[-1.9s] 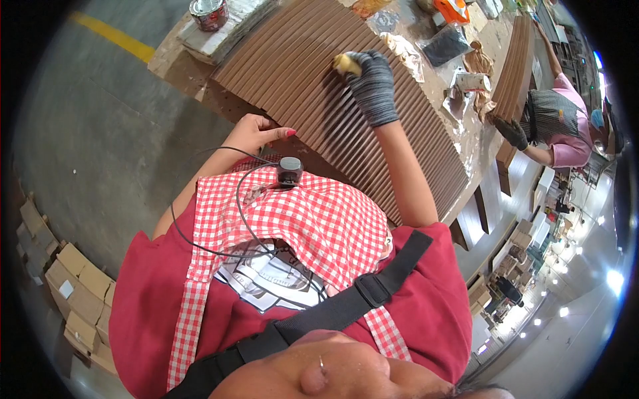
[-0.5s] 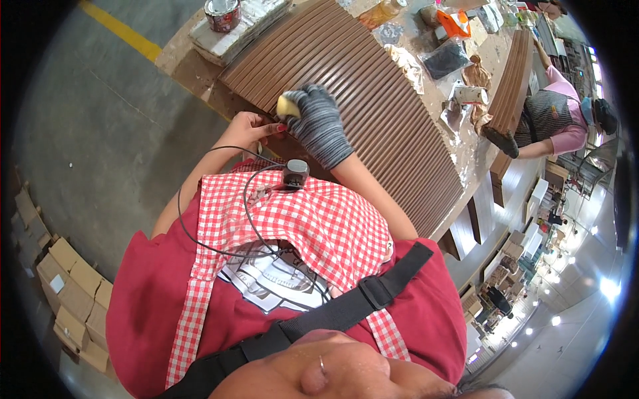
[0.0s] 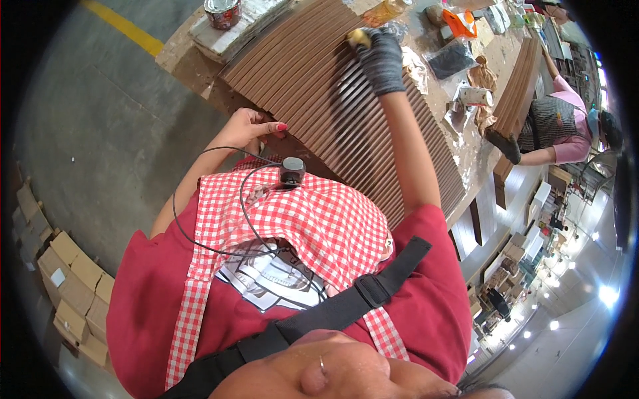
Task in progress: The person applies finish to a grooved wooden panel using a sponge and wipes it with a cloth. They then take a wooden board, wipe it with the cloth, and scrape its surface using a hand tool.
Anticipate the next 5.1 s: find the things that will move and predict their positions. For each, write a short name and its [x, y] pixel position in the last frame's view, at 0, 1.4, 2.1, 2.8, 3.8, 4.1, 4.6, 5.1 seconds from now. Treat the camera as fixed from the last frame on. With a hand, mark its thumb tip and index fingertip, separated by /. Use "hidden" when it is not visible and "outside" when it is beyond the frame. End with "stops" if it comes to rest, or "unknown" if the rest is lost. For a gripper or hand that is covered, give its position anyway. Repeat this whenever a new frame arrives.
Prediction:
yellow sponge: [358, 39] [281, 87] [318, 39] [310, 30] [271, 59] outside [304, 23] [256, 63]
left hand: [279, 129]/[270, 134] [281, 129]/[280, 131] [258, 108]/[260, 117] [259, 109]/[263, 116] [205, 89]/[230, 86] [212, 84]/[240, 83] [214, 87]/[245, 86] [206, 99]/[246, 89]
right hand: [355, 44]/[360, 37] [284, 100]/[285, 78] [319, 46]/[320, 34] [306, 39]/[311, 31] [269, 72]/[279, 52] [326, 3]/outside [300, 34]/[307, 24] [260, 76]/[261, 51]

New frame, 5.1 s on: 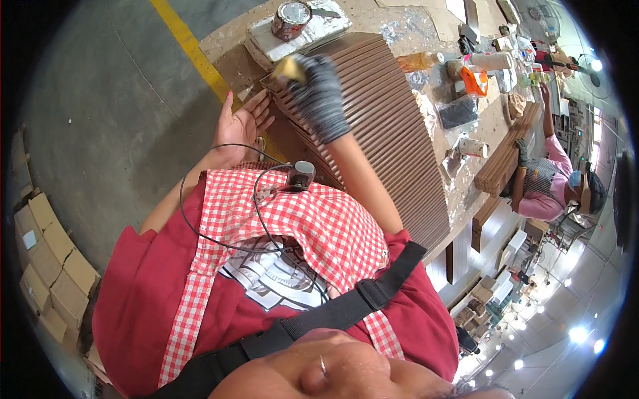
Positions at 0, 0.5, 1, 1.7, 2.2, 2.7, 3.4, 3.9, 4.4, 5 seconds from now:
yellow sponge: [289, 70] [281, 90] [344, 56] [363, 44] [275, 95] [323, 70] [376, 58] [365, 73] [324, 84] [291, 135]
left hand: [230, 92]/[268, 92] [233, 94]/[270, 95] [273, 106]/[276, 86] [268, 105]/[271, 89] [237, 93]/[260, 87] [276, 110]/[273, 79] [279, 99]/[280, 79] [266, 68]/[280, 67] [264, 74]/[270, 64] [276, 82]/[273, 62]
right hand: [288, 83]/[296, 60] [282, 102]/[285, 77] [344, 64]/[347, 54] [358, 48]/[367, 49] [278, 104]/[285, 90] [330, 84]/[330, 66] [370, 63]/[376, 61] [359, 77]/[370, 71] [313, 91]/[329, 80] [295, 145]/[300, 125]

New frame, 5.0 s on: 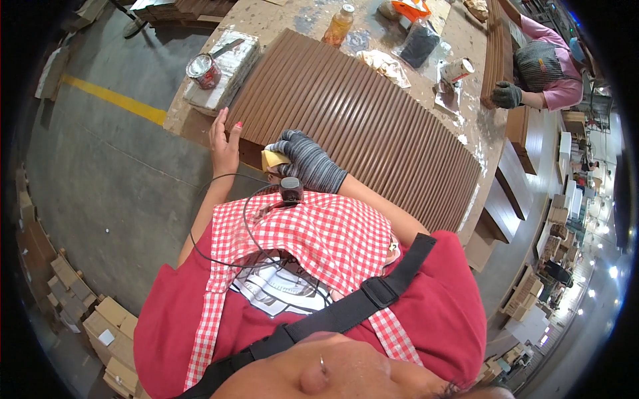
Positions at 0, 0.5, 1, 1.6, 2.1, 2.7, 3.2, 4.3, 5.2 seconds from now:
yellow sponge: [273, 160] [311, 87] [336, 53] [283, 157] [288, 150] [354, 98] [317, 153] [347, 175] [426, 149]
left hand: [237, 125]/[227, 109] [249, 131]/[228, 111] [248, 133]/[226, 113] [251, 130]/[229, 111] [244, 126]/[230, 109] [224, 97]/[226, 82] [233, 81]/[238, 68] [253, 65]/[260, 51] [271, 88]/[267, 62]
right hand: [280, 166]/[277, 147] [318, 94]/[318, 87] [334, 57]/[341, 49] [291, 163]/[289, 145] [285, 163]/[290, 140] [346, 103]/[356, 94] [314, 164]/[321, 143] [337, 183]/[354, 166] [433, 153]/[432, 146]

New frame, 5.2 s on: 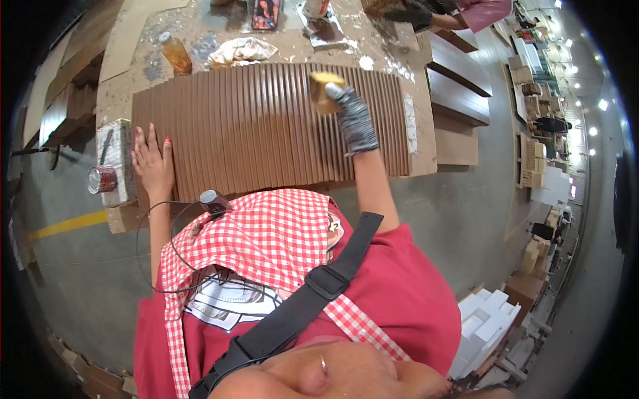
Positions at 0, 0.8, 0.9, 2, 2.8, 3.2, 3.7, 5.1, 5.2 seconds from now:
yellow sponge: [324, 92] [390, 161] [389, 157] [309, 137] [296, 97] [313, 47] [320, 65] [235, 65] [228, 73]
left hand: [167, 141]/[150, 124] [150, 137]/[136, 123] [150, 136]/[136, 122] [159, 138]/[144, 124] [154, 147]/[140, 132] [156, 147]/[143, 131] [151, 150]/[139, 136] stops
right hand: [330, 90]/[331, 85] [384, 173]/[391, 159] [382, 168]/[391, 154] [313, 145]/[313, 130] [298, 102]/[295, 88] [308, 52]/[314, 39] [318, 76]/[325, 61] [231, 72]/[238, 56] [224, 81]/[230, 68]

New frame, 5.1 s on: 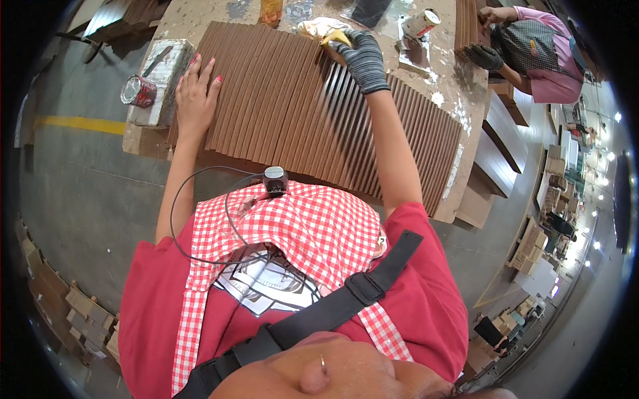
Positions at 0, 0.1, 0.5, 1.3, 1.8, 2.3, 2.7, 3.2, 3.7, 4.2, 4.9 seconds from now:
yellow sponge: [336, 43] [327, 46] [310, 61] [312, 51] [330, 31] [311, 155] [392, 174] [379, 146] [410, 70] [395, 76] [395, 76]
stained white cloth: [318, 29] [318, 29] [318, 29] [318, 29] [318, 29] [318, 29] [318, 29] [318, 29] [318, 29] [314, 44] [480, 127]
right hand: [330, 47]/[343, 36] [320, 52]/[330, 43] [313, 73]/[319, 59] [319, 57]/[320, 50] [331, 31]/[337, 22] [289, 151]/[293, 131] [364, 132]/[355, 127] [364, 129]/[364, 118] [399, 68]/[410, 60] [330, 60]/[324, 41] [439, 87]/[440, 71]

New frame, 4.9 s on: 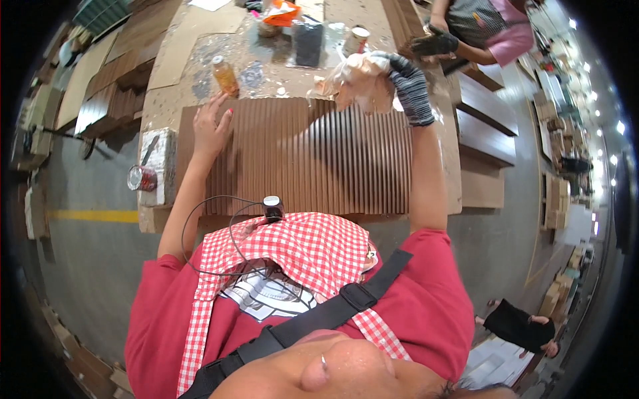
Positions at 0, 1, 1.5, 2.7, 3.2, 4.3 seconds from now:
stained white cloth: [357, 82] [368, 161] [354, 166] [308, 161] [302, 163] hidden
plastic bottle of amber liquid: [226, 77] [217, 81] [205, 63] [277, 166] [273, 168] [276, 116]
left hand: [232, 113]/[227, 97] [223, 78]/[208, 73] [211, 64]/[196, 59] [278, 185]/[270, 162] [273, 187]/[262, 168] [284, 132]/[269, 106]
right hand: [385, 74]/[379, 59] [371, 165]/[373, 142] [352, 172]/[353, 159] [312, 147]/[298, 144] [305, 151]/[292, 146] unknown

